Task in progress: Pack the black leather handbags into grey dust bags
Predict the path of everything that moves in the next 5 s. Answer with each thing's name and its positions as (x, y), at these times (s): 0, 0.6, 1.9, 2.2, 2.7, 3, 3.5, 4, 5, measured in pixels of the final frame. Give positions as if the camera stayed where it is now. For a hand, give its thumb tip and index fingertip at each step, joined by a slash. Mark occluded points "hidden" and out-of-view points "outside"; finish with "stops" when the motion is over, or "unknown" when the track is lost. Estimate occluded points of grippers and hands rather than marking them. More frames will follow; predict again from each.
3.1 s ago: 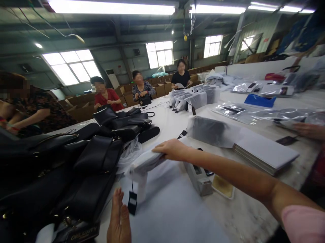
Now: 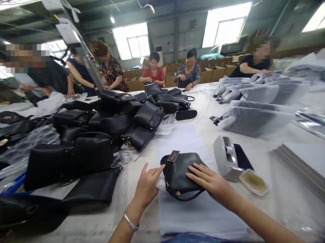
black leather handbag: (185, 174) (191, 180) (189, 168) stops
translucent grey dust cover sheet: (188, 202) (188, 202) (188, 202) (188, 202) (188, 202) (178, 145) (184, 141) (184, 160) (186, 173)
left hand: (154, 182)/(164, 165) (168, 168)/(170, 155) (186, 185)/(190, 169) (184, 186)/(189, 169) (187, 188)/(188, 171) unknown
right hand: (205, 179)/(188, 174) (202, 196)/(191, 193) (252, 184)/(253, 176) (237, 159)/(232, 152) (184, 134)/(183, 130) (185, 132)/(183, 134) (193, 142)/(190, 143) (209, 163)/(200, 157) (218, 227)/(214, 216)

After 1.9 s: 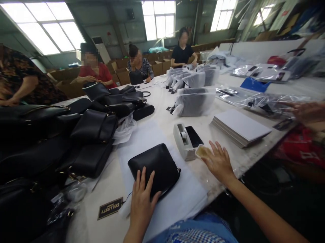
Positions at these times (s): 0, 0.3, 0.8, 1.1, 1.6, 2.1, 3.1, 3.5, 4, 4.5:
translucent grey dust cover sheet: (162, 186) (162, 186) (162, 186) (142, 146) (144, 142) (151, 160) (158, 171) (157, 173) (155, 170) (155, 169)
right hand: (203, 157)/(202, 151) (187, 144)/(182, 139) (146, 133)/(144, 129) (146, 131)/(145, 133) (150, 142)/(148, 144) (167, 158)/(157, 156) (188, 211)/(184, 202) (183, 196)/(183, 198) (172, 189)/(165, 181) (169, 174)/(165, 175)

